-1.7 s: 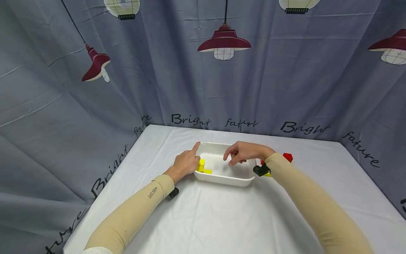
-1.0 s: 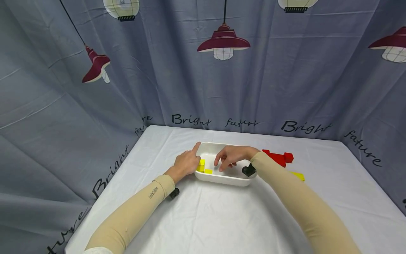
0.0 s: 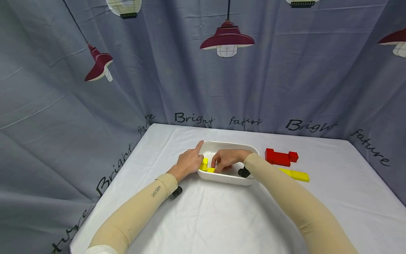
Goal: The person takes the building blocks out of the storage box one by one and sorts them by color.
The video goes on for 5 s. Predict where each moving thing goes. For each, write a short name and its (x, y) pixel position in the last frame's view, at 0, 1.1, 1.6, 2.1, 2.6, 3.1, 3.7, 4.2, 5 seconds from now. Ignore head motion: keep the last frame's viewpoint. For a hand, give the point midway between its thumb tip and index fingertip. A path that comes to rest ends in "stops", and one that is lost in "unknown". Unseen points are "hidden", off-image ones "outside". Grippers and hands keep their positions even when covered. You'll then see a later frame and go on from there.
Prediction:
yellow cube block: (211, 170) (213, 162) (214, 160) (214, 160) (214, 160) (214, 160) (216, 158) (225, 155) (243, 158)
right hand: (219, 172) (221, 162) (222, 160) (221, 159) (221, 159) (221, 159) (223, 157) (232, 154) (252, 158)

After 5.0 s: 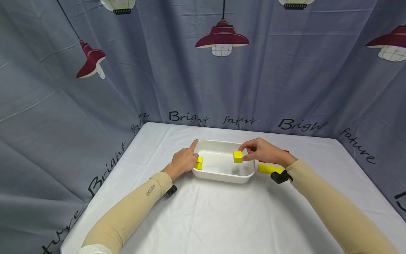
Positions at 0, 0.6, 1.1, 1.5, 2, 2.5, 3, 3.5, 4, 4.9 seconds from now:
yellow cube block: (238, 157) (254, 163) (265, 167) (266, 174) (266, 175) (277, 178) (287, 180) (293, 180) stops
right hand: (246, 157) (263, 163) (274, 166) (274, 172) (274, 174) (285, 177) (296, 180) (301, 179) (290, 171) (243, 157)

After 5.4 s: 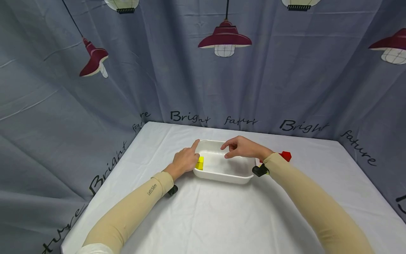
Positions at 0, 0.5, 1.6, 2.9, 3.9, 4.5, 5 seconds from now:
yellow cube block: (201, 159) (201, 159) (201, 160) (209, 158) (231, 157) (250, 157) (266, 162)
right hand: (228, 153) (218, 154) (208, 161) (215, 158) (238, 157) (257, 158) (274, 162)

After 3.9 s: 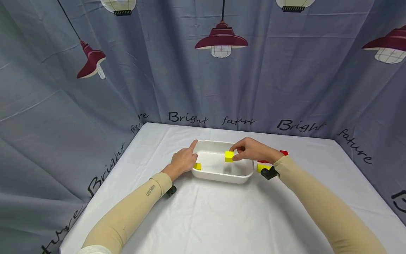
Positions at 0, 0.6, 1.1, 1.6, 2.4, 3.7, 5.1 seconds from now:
yellow cube block: (229, 157) (247, 156) (264, 162) (272, 168) (277, 177) (278, 177) hidden
right hand: (236, 156) (254, 157) (271, 162) (279, 168) (284, 177) (283, 174) (238, 158)

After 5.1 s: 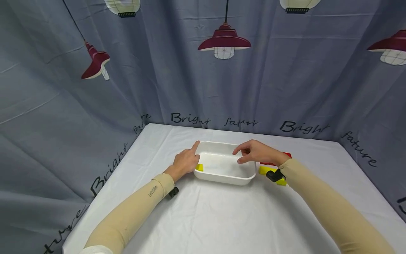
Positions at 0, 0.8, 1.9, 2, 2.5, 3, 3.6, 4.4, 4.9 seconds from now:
yellow cube block: (200, 168) (200, 168) (200, 168) (200, 168) (200, 168) (201, 167) (200, 167) (211, 162) (226, 158)
right hand: (241, 159) (219, 160) (210, 166) (210, 167) (208, 168) (207, 168) (206, 168) (217, 160) (233, 157)

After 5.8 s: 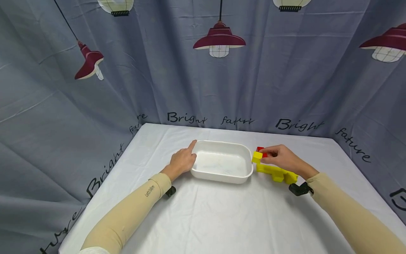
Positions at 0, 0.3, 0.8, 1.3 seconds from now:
yellow cube block: (257, 157) (265, 163) (266, 173) (264, 174)
right hand: (265, 157) (272, 163) (272, 172) (271, 174)

